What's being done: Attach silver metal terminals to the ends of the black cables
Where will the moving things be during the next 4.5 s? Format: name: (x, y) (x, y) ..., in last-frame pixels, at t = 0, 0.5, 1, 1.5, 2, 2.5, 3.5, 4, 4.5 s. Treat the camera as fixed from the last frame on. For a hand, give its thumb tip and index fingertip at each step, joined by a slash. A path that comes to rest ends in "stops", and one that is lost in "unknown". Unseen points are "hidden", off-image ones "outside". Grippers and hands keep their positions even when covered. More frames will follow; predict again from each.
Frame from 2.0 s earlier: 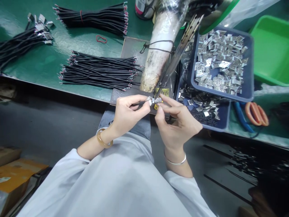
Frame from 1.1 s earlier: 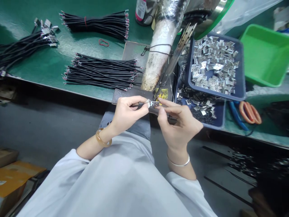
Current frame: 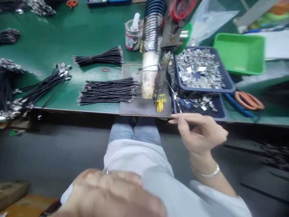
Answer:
black cable: hidden hidden hidden (102, 101) (84, 80) (127, 119) (135, 121) (134, 122) (127, 124)
thin solder wire: (175, 98) (177, 99) (179, 101) (181, 87) (182, 77) (183, 70) hidden hidden hidden
right hand: (174, 117)/(175, 119) (177, 125)/(177, 127) (180, 119)/(181, 120) (209, 100)/(206, 90) (200, 99)/(204, 103) (184, 104)/(189, 106) (161, 113)/(160, 114) (160, 115)/(160, 115) (158, 115)/(157, 116)

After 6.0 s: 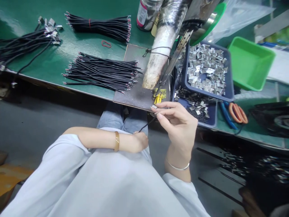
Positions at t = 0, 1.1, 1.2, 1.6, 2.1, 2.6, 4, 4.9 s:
black cable: (144, 127) (128, 115) (128, 115) (125, 115) (135, 116) (132, 108) (133, 102) (132, 103)
silver metal terminal: (154, 107) (152, 104) (152, 104) (152, 104) (153, 104) (156, 107) (158, 97) (158, 96)
right hand: (156, 113)/(155, 114) (153, 109)/(152, 108) (153, 109)/(152, 107) (153, 110)/(151, 108) (155, 110)/(153, 110) (154, 114)/(156, 113) (153, 106)/(153, 110) (157, 103)/(157, 104)

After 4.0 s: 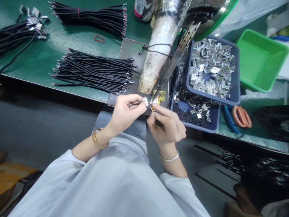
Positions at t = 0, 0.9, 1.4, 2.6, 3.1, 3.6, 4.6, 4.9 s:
black cable: (128, 107) (126, 108) (125, 108) (123, 109) (120, 119) (128, 118) (122, 119) (118, 119)
silver metal terminal: (155, 101) (155, 101) (155, 103) (152, 105) (154, 115) (158, 119) (157, 108) (157, 113)
thin solder wire: hidden hidden hidden hidden (198, 84) (190, 75) hidden hidden
left hand: (148, 103)/(147, 110) (147, 102)/(151, 107) (147, 102)/(149, 108) (144, 105)/(148, 110) (154, 121)/(146, 123) (154, 121)/(150, 124) (146, 116)/(145, 122) (146, 119)/(147, 126)
right hand: (149, 112)/(149, 116) (154, 108)/(154, 110) (153, 107)/(155, 111) (151, 109)/(151, 114) (186, 107)/(190, 113) (185, 103)/(193, 111) (156, 112)/(151, 119) (156, 111)/(155, 119)

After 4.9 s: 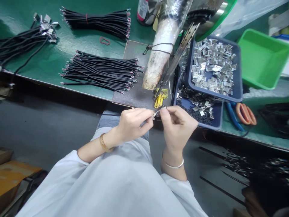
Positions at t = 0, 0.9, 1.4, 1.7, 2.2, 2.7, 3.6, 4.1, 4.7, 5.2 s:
black cable: (123, 115) (132, 106) (130, 107) (130, 105) (130, 106) (134, 123) (141, 112) (130, 107) (125, 113) (131, 111)
silver metal terminal: (161, 108) (159, 103) (159, 100) (159, 98) (157, 103) hidden hidden hidden hidden hidden
silver metal terminal: hidden hidden hidden hidden hidden hidden hidden (214, 74) (215, 93) (157, 109)
left hand: (150, 115)/(151, 121) (155, 106)/(155, 111) (150, 101)/(153, 106) (150, 100)/(154, 104) (149, 104)/(151, 107) (144, 144)/(146, 148) (151, 108)/(149, 108) (145, 106)/(139, 109) (156, 111)/(146, 111) (152, 112)/(151, 115)
right hand: (159, 107)/(159, 115) (160, 105)/(162, 109) (157, 103)/(160, 105) (158, 101)/(159, 104) (157, 107)/(156, 111) (147, 125)/(151, 132) (164, 122)/(162, 127) (216, 74)/(221, 74) (226, 78)/(227, 87) (160, 112)/(160, 114)

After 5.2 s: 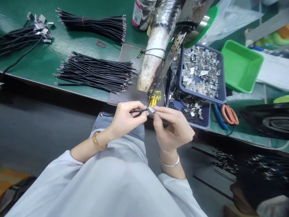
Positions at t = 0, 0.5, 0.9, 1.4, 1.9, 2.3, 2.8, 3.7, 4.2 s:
black cable: (126, 112) (125, 111) (128, 107) (127, 104) (127, 104) (126, 106) (128, 103) (126, 105) (125, 113)
silver metal terminal: (151, 110) (154, 108) (150, 102) (155, 97) (154, 98) (151, 102) (152, 101) (150, 102) (151, 109)
left hand: (146, 113)/(146, 115) (146, 111)/(146, 114) (147, 104)/(147, 108) (146, 99)/(149, 105) (145, 101)/(144, 109) (145, 102)/(147, 108) (146, 101)/(149, 103) (145, 103)/(148, 106) (145, 111)/(146, 115)
right hand: (154, 112)/(154, 114) (153, 112)/(154, 112) (151, 110)/(152, 112) (151, 106)/(152, 110) (151, 107)/(151, 113) (153, 105)/(153, 107) (152, 105)/(153, 108) (150, 107)/(150, 111) (154, 108)/(154, 111)

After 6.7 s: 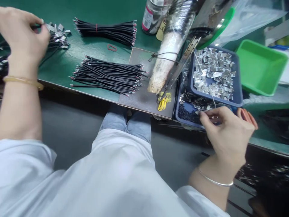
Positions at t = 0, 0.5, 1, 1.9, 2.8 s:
black cable: hidden (101, 89) (69, 9) (139, 113) (137, 114)
silver metal terminal: hidden hidden (199, 109) (164, 110) (158, 107)

